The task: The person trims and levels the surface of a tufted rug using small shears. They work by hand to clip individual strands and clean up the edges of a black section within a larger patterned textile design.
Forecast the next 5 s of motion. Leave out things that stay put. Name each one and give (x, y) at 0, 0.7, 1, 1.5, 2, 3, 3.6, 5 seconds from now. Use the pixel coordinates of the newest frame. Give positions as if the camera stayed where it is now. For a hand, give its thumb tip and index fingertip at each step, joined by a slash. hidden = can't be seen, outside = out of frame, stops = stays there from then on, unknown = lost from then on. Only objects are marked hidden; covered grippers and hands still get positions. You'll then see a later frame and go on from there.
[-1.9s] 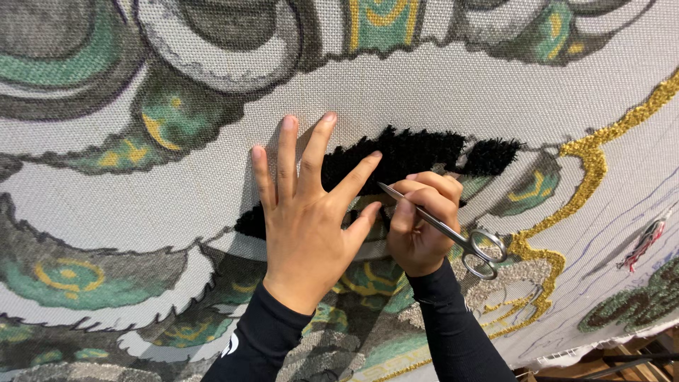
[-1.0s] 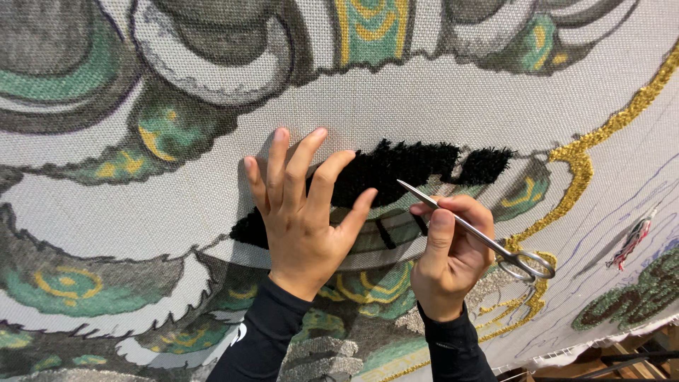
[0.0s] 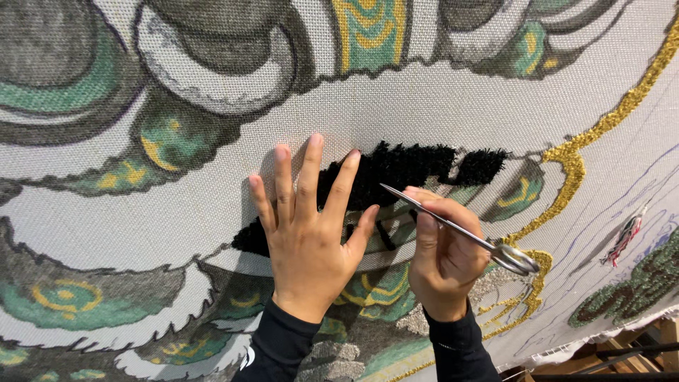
small silver scissors: (462, 230) (432, 215) (448, 218) (435, 217) (446, 222) (427, 219) (432, 219) (438, 223)
right hand: (422, 215)/(427, 200) (394, 194)/(394, 188) (410, 201)/(414, 192) (398, 195)/(399, 190) (404, 201)/(409, 193) (387, 194)/(390, 191) (393, 195)/(393, 192) (400, 200)/(402, 195)

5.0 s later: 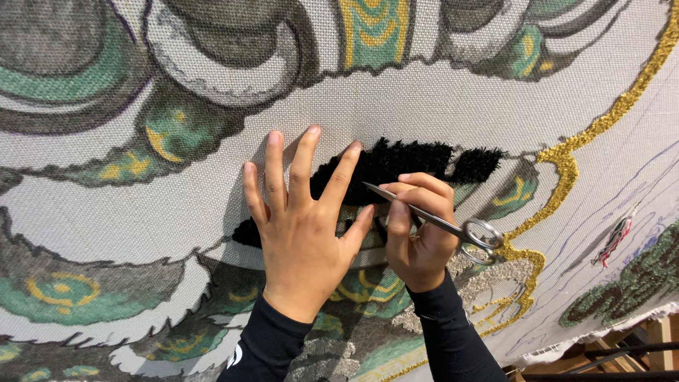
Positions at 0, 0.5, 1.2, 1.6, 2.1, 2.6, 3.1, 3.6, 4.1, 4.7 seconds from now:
small silver scissors: (435, 220) (435, 220) (426, 217) (420, 213) (420, 216) (426, 216) (429, 218) (434, 221) (429, 217) (420, 214)
right hand: (398, 198)/(401, 193) (397, 196)/(398, 191) (390, 194)/(391, 189) (387, 191)/(387, 189) (386, 192)/(386, 190) (389, 190)/(388, 187) (392, 195)/(394, 192) (397, 197)/(399, 194) (387, 193)/(390, 191) (384, 191)/(384, 188)

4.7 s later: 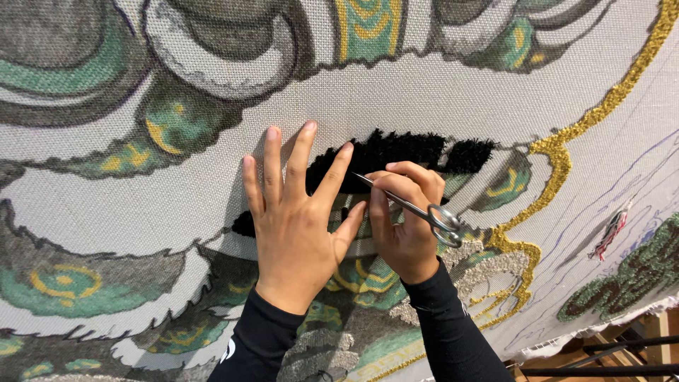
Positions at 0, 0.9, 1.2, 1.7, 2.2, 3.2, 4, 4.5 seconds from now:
small silver scissors: (414, 209) (411, 215) (431, 216) (425, 215) (426, 215) (423, 211) stops
right hand: (379, 187)/(378, 184) (375, 188)/(376, 185) (391, 193)/(393, 188) (387, 191)/(389, 187) (387, 190)/(388, 187) (386, 186)/(387, 184) stops

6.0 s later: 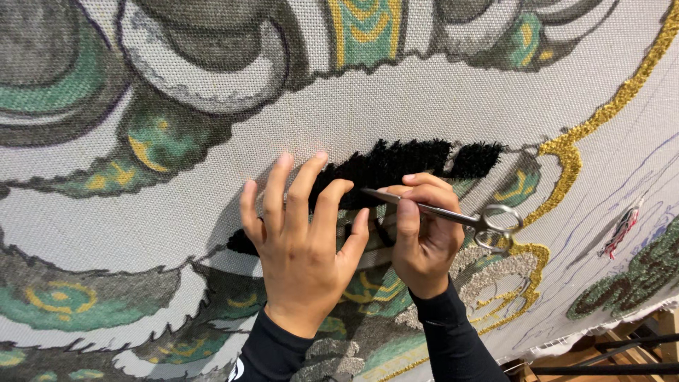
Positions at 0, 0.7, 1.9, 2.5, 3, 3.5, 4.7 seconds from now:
small silver scissors: (446, 213) (463, 209) (479, 208) (481, 208) (478, 206) (479, 205) (451, 205)
left hand: (364, 211)/(345, 187) (368, 203)/(353, 190) (377, 214)/(356, 211) (368, 194)/(357, 200) (377, 198)/(362, 191) (370, 188)/(360, 196) (368, 201)/(354, 193)
right hand: (406, 202)/(408, 192) (427, 201)/(430, 190) (447, 198)/(449, 193) (451, 198)/(451, 193) (445, 197)/(446, 191) (447, 198)/(446, 190) (417, 198)/(417, 189)

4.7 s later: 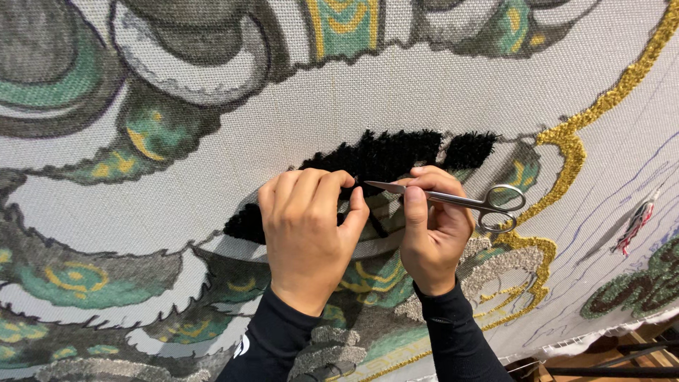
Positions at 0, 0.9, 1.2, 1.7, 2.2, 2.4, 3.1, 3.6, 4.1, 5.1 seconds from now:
small silver scissors: (449, 198) (459, 201) (461, 199) (463, 197) (406, 189) (389, 180) (418, 193) (416, 201) (434, 204) (382, 182)
left hand: (360, 193)/(345, 184) (356, 196)/(342, 187) (360, 189)/(347, 182) (351, 189)/(340, 187) (339, 214)/(330, 203) (331, 223)/(323, 214) (326, 211)/(321, 194) (329, 204)/(317, 201) (341, 220)/(338, 204) (349, 202)/(350, 146)
right hand: (413, 191)/(415, 182) (425, 193)/(424, 185) (428, 193)/(427, 183) (433, 190)/(429, 180) (369, 197)/(374, 188) (351, 190)/(363, 179) (376, 201)/(372, 197) (362, 210)/(368, 212) (382, 205)/(376, 207) (349, 177)/(357, 181)

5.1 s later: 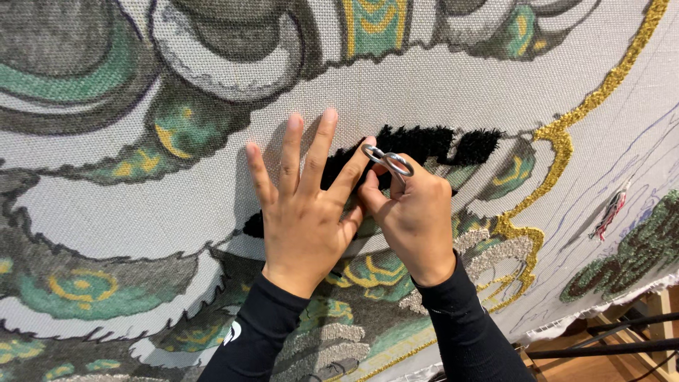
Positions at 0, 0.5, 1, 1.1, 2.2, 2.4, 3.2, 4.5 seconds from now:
small silver scissors: (399, 176) (432, 187) (399, 177) (390, 170) (398, 174) (407, 184) (395, 172) (449, 189)
left hand: (363, 197)/(371, 143) (376, 193)/(371, 139) (369, 195)/(371, 139) (362, 197)/(369, 139) (363, 203)/(366, 142) (367, 197)/(365, 141) (356, 200)/(342, 165) (357, 192)/(349, 181)
right hand: (368, 173)/(375, 176) (386, 189)/(389, 185) (366, 174)/(372, 173) (363, 170)/(370, 171) (366, 172)/(373, 172) (374, 177)/(384, 181) (362, 170)/(370, 164) (387, 192)/(389, 193)

